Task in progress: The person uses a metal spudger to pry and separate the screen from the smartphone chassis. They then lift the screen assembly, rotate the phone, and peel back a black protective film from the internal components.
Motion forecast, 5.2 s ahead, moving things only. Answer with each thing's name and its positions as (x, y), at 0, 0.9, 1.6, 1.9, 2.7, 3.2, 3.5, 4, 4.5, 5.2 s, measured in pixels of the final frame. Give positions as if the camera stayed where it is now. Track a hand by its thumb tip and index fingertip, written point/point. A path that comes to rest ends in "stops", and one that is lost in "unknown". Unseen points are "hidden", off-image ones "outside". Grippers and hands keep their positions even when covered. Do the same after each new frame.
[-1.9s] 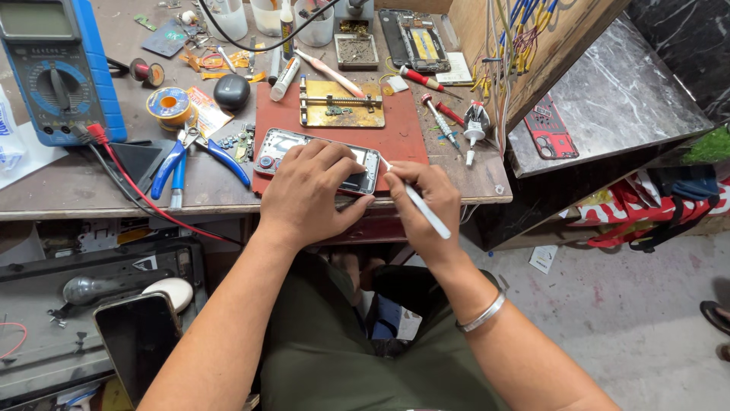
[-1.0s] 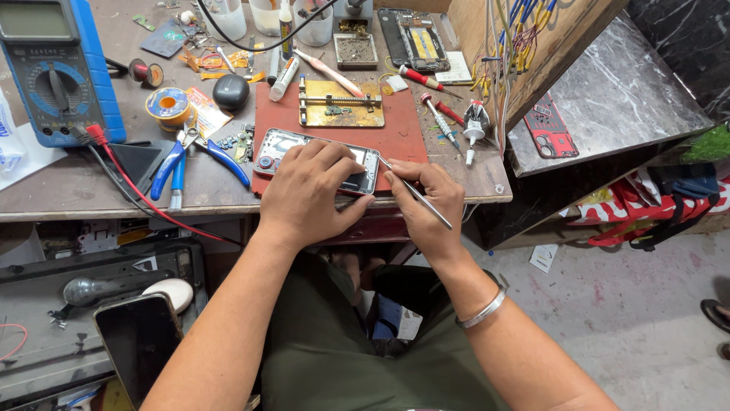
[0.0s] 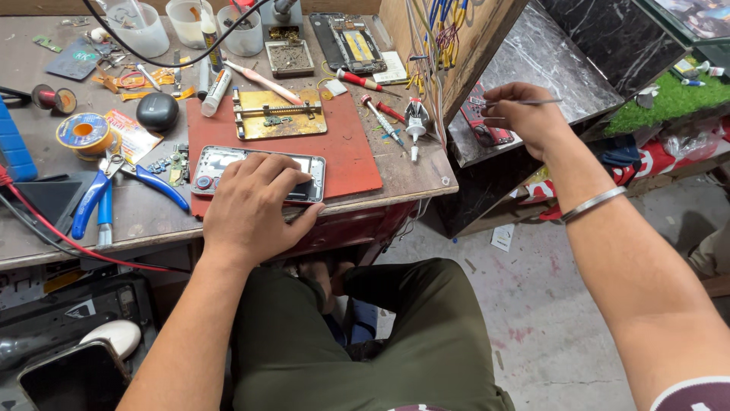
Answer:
metal tweezers: (519, 103) (368, 186) (360, 176) (364, 178) (359, 212) (340, 228) (340, 222) (344, 215) (344, 212) (325, 236)
opened silver-framed smartphone: (259, 176) (241, 183) (251, 179) (255, 181) (259, 187) (257, 185) (254, 184) (248, 188) (244, 189) (239, 191)
left hand: (314, 206)/(301, 182) (297, 211)/(279, 186) (305, 209)/(286, 182) (309, 210)/(290, 186) (313, 216)/(295, 195) (310, 216)/(292, 194) (307, 214)/(294, 187) (302, 217)/(287, 193) unknown
right hand: (490, 103)/(484, 96) (334, 186)/(330, 175) (322, 180)/(318, 172) (327, 181)/(321, 175) (326, 205)/(325, 191) (319, 212)/(317, 200) (318, 210)/(315, 197) (314, 203)/(315, 194) (311, 200)/(313, 194) (302, 218)/(301, 208)

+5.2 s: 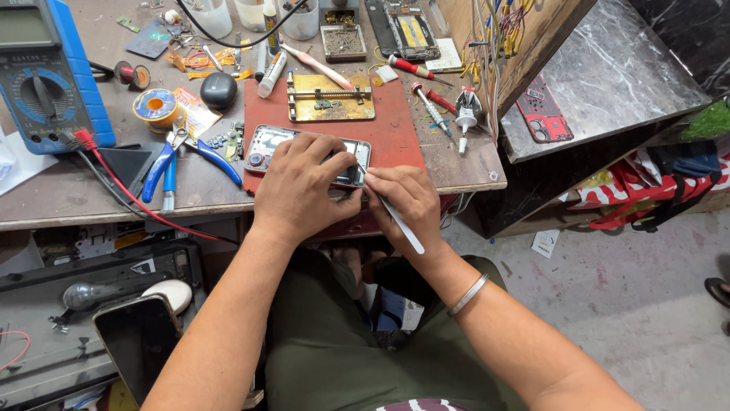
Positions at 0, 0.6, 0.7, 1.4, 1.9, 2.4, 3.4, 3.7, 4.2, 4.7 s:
metal tweezers: (390, 209) (412, 193) (412, 191) (410, 184) (406, 190) (382, 210) (452, 196) (594, 140) (590, 95) (495, 159)
right hand: (367, 188)/(369, 177) (376, 178)/(384, 170) (378, 174)/(386, 170) (376, 167)/(381, 170) (371, 174)/(378, 174) (358, 191)/(366, 185) (424, 181)/(426, 176) (554, 112)/(555, 121) (557, 84)/(561, 81) (456, 147)/(464, 134)

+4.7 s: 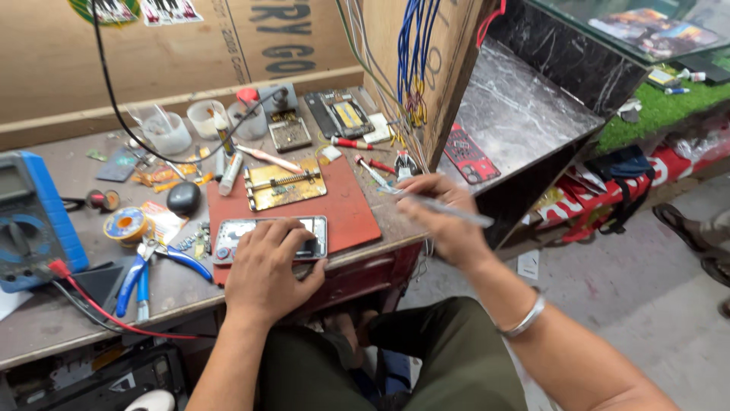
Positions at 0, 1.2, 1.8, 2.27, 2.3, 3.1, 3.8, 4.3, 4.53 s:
metal tweezers: (438, 207) (362, 209) (357, 217) (354, 222) (351, 223) (367, 221) (495, 152) (509, 137) (524, 131)
right hand: (404, 204)/(408, 193) (332, 211)/(330, 208) (327, 221)/(329, 215) (327, 226)/(324, 217) (327, 228)/(323, 218) (339, 222)/(336, 212) (477, 153)/(475, 145) (488, 138)/(480, 138) (502, 131)/(490, 127)

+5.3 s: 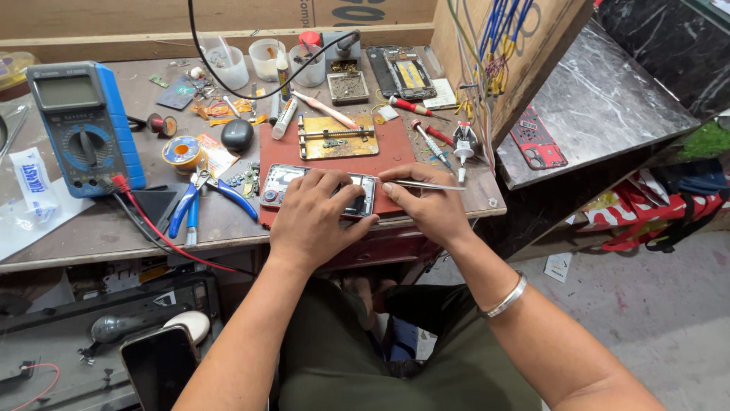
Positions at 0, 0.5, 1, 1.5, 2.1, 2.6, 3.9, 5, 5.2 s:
metal tweezers: (419, 184) (415, 185) (412, 192) (404, 224) (416, 181) (418, 194) (412, 190) (404, 217) (405, 214)
right hand: (387, 187)/(382, 178) (381, 187)/(379, 181) (379, 191)/(375, 181) (378, 212)/(375, 196) (381, 183)/(385, 180) (380, 193)/(383, 186) (384, 191)/(381, 185) (378, 203)/(376, 194) (379, 201)/(380, 192)

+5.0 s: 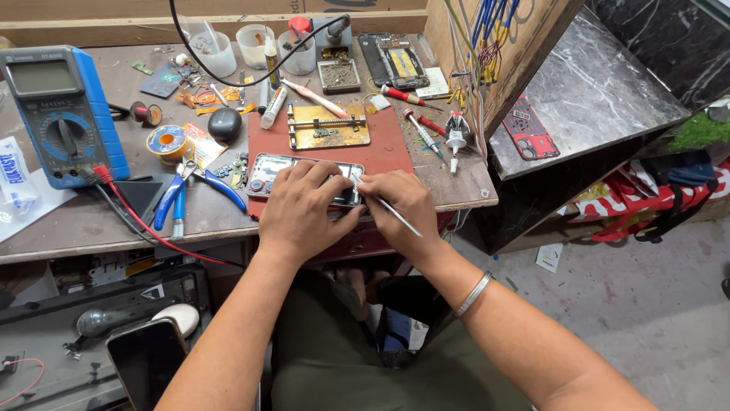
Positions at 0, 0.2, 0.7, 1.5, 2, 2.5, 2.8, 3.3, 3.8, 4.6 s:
metal tweezers: (390, 209) (391, 205) (420, 174) (409, 179) (406, 173) (403, 166) (394, 205) (379, 227) (384, 206) (423, 197)
right hand: (365, 195)/(362, 186) (365, 193)/(366, 183) (383, 171)/(385, 168) (382, 178)/(381, 172) (375, 177)/(376, 173) (372, 176)/(374, 173) (365, 192)/(368, 186) (354, 203)/(360, 199) (357, 194)/(362, 188) (395, 183)/(400, 178)

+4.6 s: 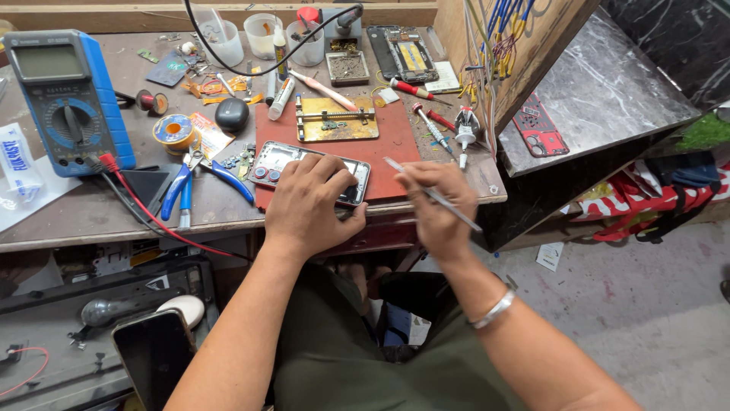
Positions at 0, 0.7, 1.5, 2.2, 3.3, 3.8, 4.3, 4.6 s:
metal tweezers: (432, 194) (592, 108) (651, 105) (423, 123) (418, 130) stops
opened silver-framed smartphone: (310, 175) (311, 173) (312, 173) (315, 173) (330, 174) (324, 170) (314, 165) (307, 167)
left hand: (361, 206)/(346, 186) (363, 204)/(347, 186) (363, 206)/(348, 185) (344, 184)/(335, 154) (302, 178)/(310, 155) (282, 177)/(285, 145) (261, 180)/(241, 136) (254, 178)/(229, 134)
right hand: (403, 179)/(409, 174) (552, 103)/(556, 99) (631, 82)/(600, 70) (429, 129)/(417, 104) (392, 158)/(381, 141) (366, 178)/(366, 146) (356, 188)/(357, 132) (336, 209)/(339, 132)

